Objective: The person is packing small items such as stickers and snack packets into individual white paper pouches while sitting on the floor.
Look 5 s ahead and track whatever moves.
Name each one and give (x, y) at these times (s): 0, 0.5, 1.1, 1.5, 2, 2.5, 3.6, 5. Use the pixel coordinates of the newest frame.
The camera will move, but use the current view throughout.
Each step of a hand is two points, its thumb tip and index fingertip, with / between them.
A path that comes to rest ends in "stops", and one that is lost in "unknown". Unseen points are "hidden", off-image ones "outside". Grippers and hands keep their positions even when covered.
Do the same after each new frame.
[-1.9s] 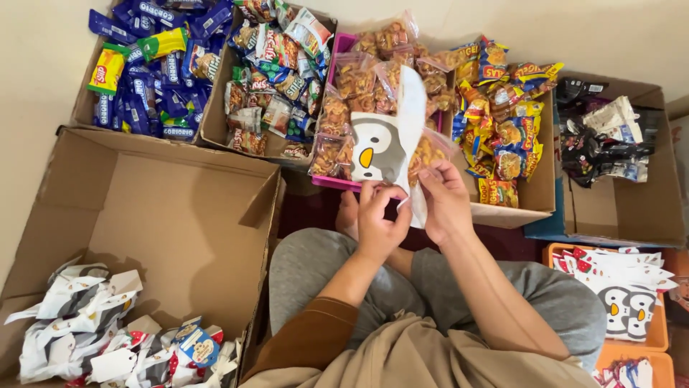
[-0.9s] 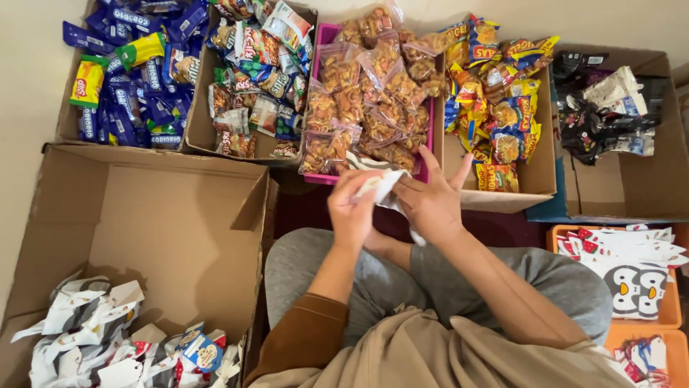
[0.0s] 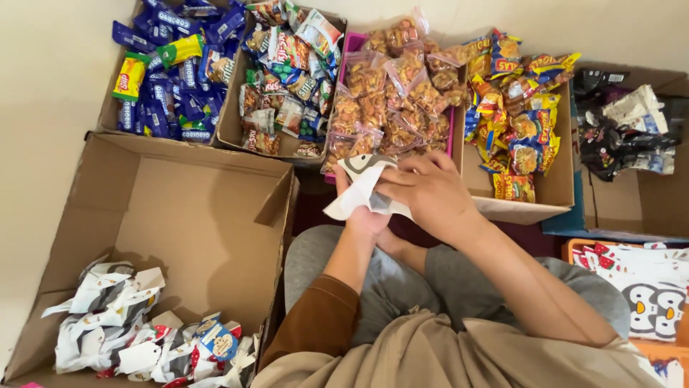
white penguin pouch: (366, 185) (324, 198) (267, 209) (270, 207) (259, 218) (274, 248) (302, 242) (330, 234)
clear bag of brown snacks: hidden (330, 189) (267, 200) (271, 197) (272, 210) hidden hidden hidden
red, green and white snack packet: (286, 48) (286, 48) (277, 50) (278, 60) (284, 232) (287, 268) hidden hidden
left hand: (340, 167)/(366, 155) (289, 183)/(321, 164) (226, 202)/(255, 181) (223, 205)/(253, 185) (213, 211)/(251, 195) (232, 232)/(276, 210) (290, 264)/(301, 252) (288, 266)/(286, 238)
right hand: (394, 188)/(382, 189) (360, 194)/(334, 190) (288, 68)/(281, 38) (291, 72)/(276, 51) (297, 239)/(278, 216) (313, 240)/(281, 251) (337, 232)/(322, 228) (332, 258)/(330, 227)

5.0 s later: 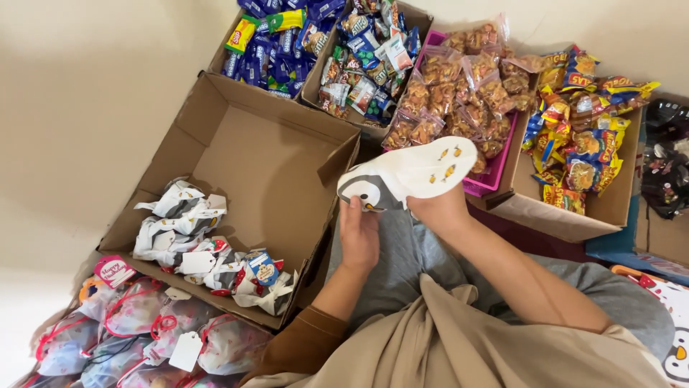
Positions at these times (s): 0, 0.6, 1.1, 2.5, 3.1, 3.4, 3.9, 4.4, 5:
white penguin pouch: (393, 181) (358, 188) (361, 189) (375, 194) (356, 186) (326, 196) (293, 177) (289, 176) (292, 167)
red, green and white snack packet: hidden (371, 187) (366, 181) hidden hidden hidden (283, 167) (279, 161) (284, 155)
blue cookie packet: hidden hidden hidden hidden hidden hidden hidden (290, 77) (277, 61)
left hand: (352, 198)/(352, 179) (340, 183)/(361, 169) (337, 181)/(354, 164) (327, 187)/(366, 170) (323, 175)/(356, 168) (294, 181)/(325, 167) (249, 175)/(279, 161) (250, 171)/(282, 158) (252, 166)/(282, 146)
right hand: (389, 202)/(394, 174) (386, 184)/(368, 178) (385, 201)/(374, 187) (389, 207)/(375, 176) (379, 195)/(359, 165) (343, 186)/(319, 178) (302, 83)/(291, 80) (295, 102)/(298, 109) (290, 76)/(288, 62)

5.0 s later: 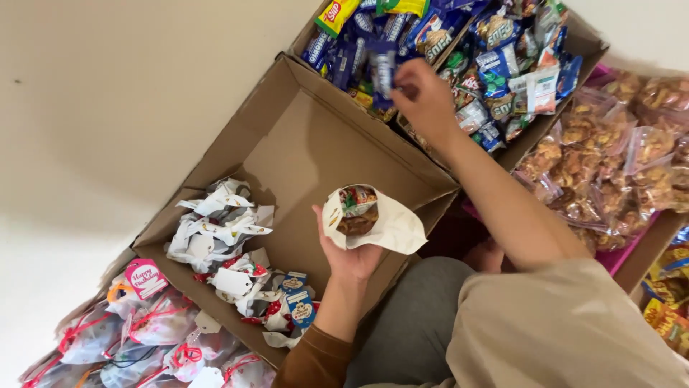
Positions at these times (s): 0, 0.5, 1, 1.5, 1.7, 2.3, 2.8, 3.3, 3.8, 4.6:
white penguin pouch: (364, 219) (401, 248) (448, 331) (457, 374) outside outside (452, 384) (458, 378) (531, 381) outside
blue cookie packet: (382, 72) (445, 266) (509, 379) (471, 361) (462, 352) (463, 371) outside (449, 381) (515, 362) hidden
left hand: (317, 204)/(358, 188) (359, 227)/(401, 213) (401, 286)/(438, 263) outside/(404, 341) outside/(458, 386) outside outside/(461, 353) outside/(456, 349) (525, 382)/(518, 360) outside
right hand: (393, 96)/(396, 79) (453, 292)/(464, 274) (500, 387)/(499, 369) (491, 371)/(486, 361) (482, 367)/(487, 358) (487, 363)/(488, 362) outside/(447, 376) outside/(467, 385) outside outside

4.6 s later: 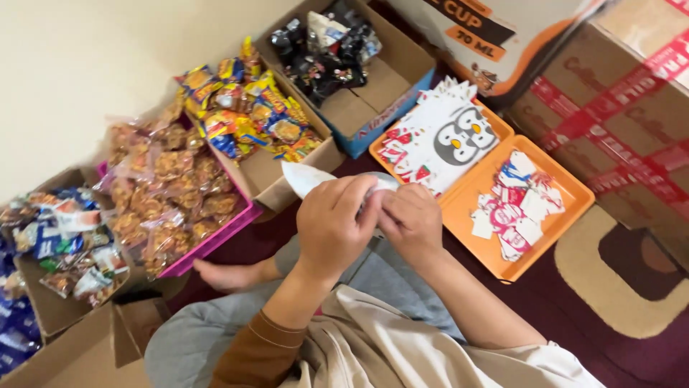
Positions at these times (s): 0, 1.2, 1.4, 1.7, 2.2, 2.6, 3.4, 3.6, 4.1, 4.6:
white penguin pouch: (350, 192) (381, 203) (386, 202) (388, 201) (386, 201) (379, 203) (374, 205) stops
pink and white gift tag with string: hidden hidden hidden (489, 224) (477, 202) (427, 195) (400, 203) stops
left hand: (379, 189)/(371, 174) (382, 199)/(377, 187) (387, 193)/(372, 173) (386, 191)/(380, 183) (386, 192)/(381, 183) (391, 190)/(386, 178) (396, 196)/(399, 185) (390, 196)/(376, 179) (387, 197)/(376, 172) (396, 194)/(391, 185)
right hand: (371, 203)/(374, 204) (465, 172)/(452, 162) (477, 216)/(475, 204) (471, 228)/(472, 227) (488, 204)/(495, 193) (447, 182)/(458, 159) (407, 188)/(398, 189) (403, 191)/(397, 187) (403, 192)/(410, 166) (409, 193)/(420, 172)

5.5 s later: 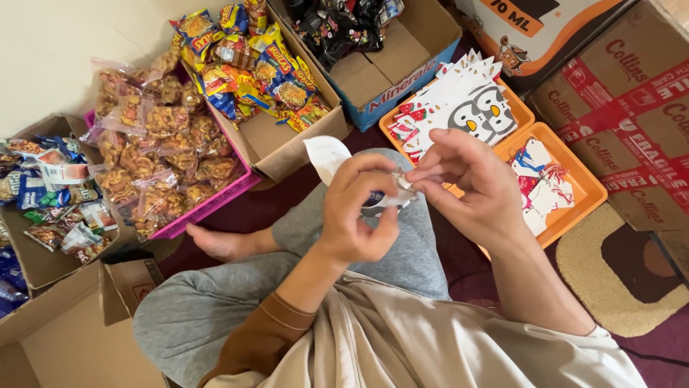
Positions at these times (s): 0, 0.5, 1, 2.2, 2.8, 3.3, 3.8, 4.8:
white penguin pouch: (382, 194) (391, 188) (379, 190) (390, 196) (394, 200) (396, 198) (390, 208) (376, 211)
pink and white gift tag with string: (405, 191) hidden hidden hidden hidden (430, 200) hidden hidden
left hand: (399, 197)/(397, 184) (401, 190)/(398, 183) (364, 227)/(341, 214) (401, 191)/(389, 182) (393, 184)/(387, 176) (388, 182)/(385, 173) (386, 185)/(383, 176) (317, 176)/(322, 153)
right hand: (417, 185)/(433, 132) (433, 172)/(455, 130) (416, 177)/(411, 169) (406, 174)/(400, 171) (409, 197)/(402, 197) (405, 206)/(401, 180) (408, 216)/(406, 213) (415, 224)/(412, 221)

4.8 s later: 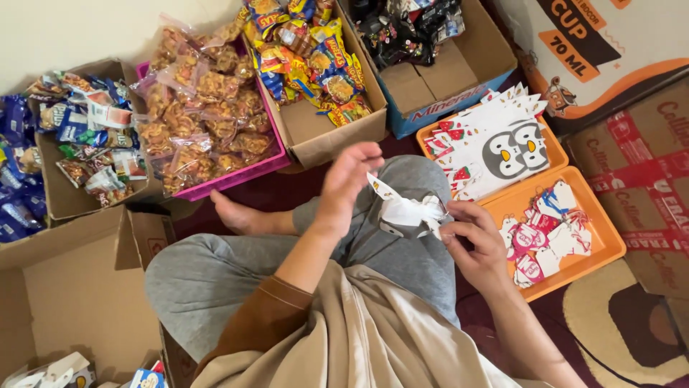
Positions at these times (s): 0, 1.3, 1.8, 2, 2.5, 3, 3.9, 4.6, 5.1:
white penguin pouch: (409, 213) (85, 348) (99, 348) (72, 372) hidden hidden hidden hidden hidden
white penguin pouch: (496, 153) (496, 153) (496, 153) (496, 153) (496, 153) (496, 153) (504, 150) (501, 149) (459, 134)
left hand: (364, 166)/(371, 146) (90, 352)/(70, 362) (129, 343)/(94, 334) (110, 351)/(94, 353) (119, 292)/(91, 289) (198, 238)/(188, 235) (191, 235)/(181, 240) (194, 236)/(180, 243) (296, 205)/(297, 195)

